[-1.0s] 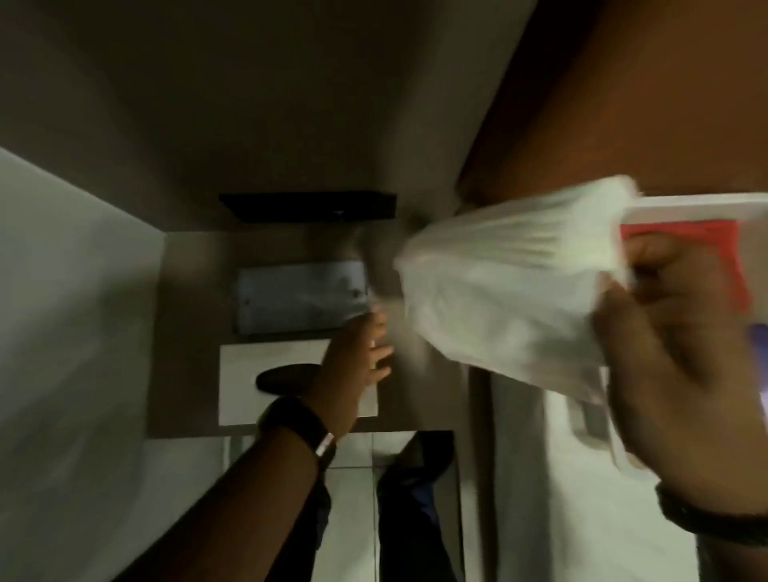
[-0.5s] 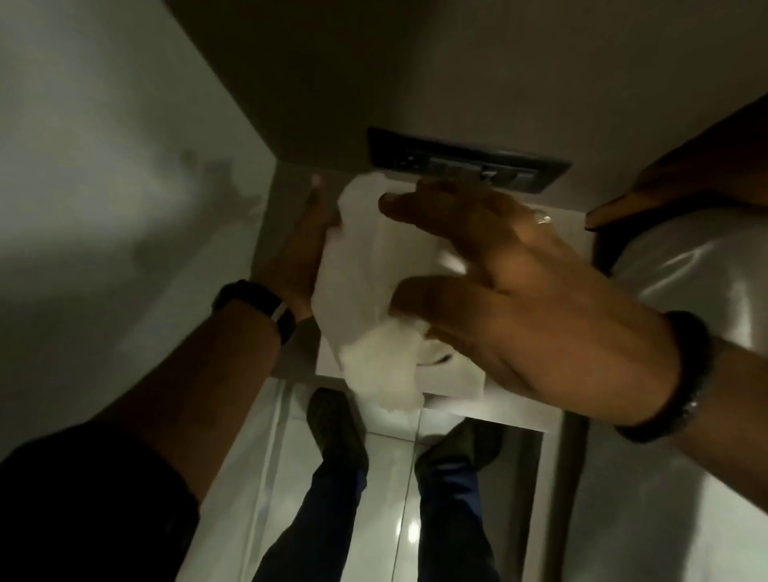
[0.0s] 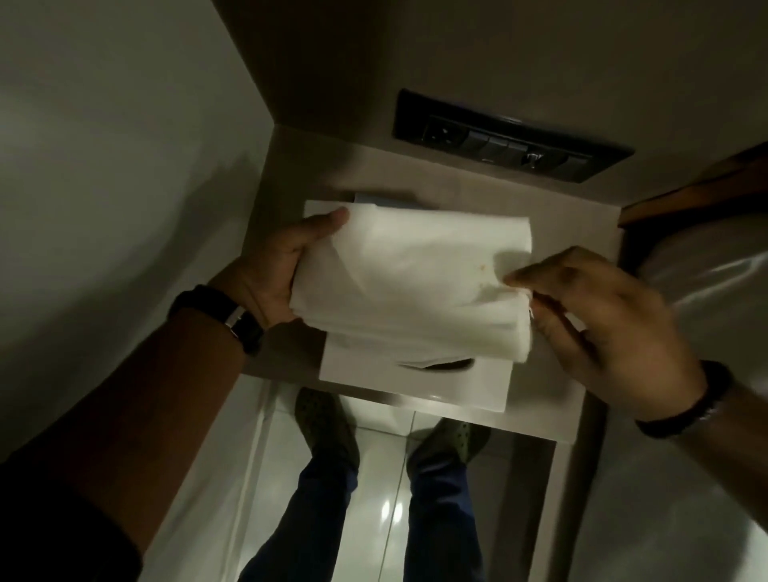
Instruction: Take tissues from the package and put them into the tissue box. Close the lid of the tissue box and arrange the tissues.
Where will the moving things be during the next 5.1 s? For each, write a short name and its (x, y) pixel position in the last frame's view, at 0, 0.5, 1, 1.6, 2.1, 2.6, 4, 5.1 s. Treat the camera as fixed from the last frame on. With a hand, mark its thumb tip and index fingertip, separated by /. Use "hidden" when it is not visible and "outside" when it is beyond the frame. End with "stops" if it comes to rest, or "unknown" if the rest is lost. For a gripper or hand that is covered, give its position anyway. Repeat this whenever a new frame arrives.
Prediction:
stack of white tissues: (414, 282) (443, 240) (494, 168) (450, 229) (435, 241) (446, 245) (441, 252) (441, 252)
white tissue box lid with oval slot: (418, 370) (418, 370) (418, 370) (418, 370) (418, 370) (418, 370) (443, 269) (430, 242)
left hand: (347, 214)/(372, 217) (347, 142)/(401, 173) (350, 178)/(372, 200) (320, 140)/(393, 164) (401, 209)/(395, 207) (407, 285)/(420, 202) (381, 258)/(347, 238) (377, 223)/(354, 177)
right hand: (533, 290)/(505, 266) (512, 241)/(548, 214) (567, 194)/(596, 151) (523, 253)/(511, 212) (480, 263)/(499, 242) (480, 259)/(506, 228) (503, 284)/(518, 292) (475, 246)/(530, 216)

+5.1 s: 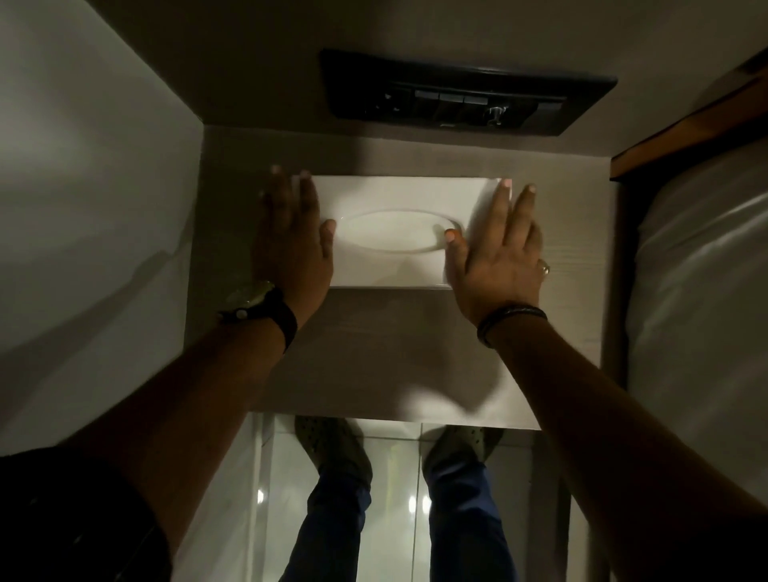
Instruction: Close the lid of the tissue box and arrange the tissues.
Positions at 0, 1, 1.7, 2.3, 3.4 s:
stack of white tissues: (396, 232) (396, 232) (359, 235) (345, 230) (360, 237)
left hand: (334, 219)/(298, 170) (377, 290)/(338, 182) (387, 283)/(337, 179) stops
right hand: (451, 227)/(509, 182) (429, 255)/(478, 210) (366, 209)/(374, 214) (362, 230)/(364, 229) (391, 223)/(386, 226)

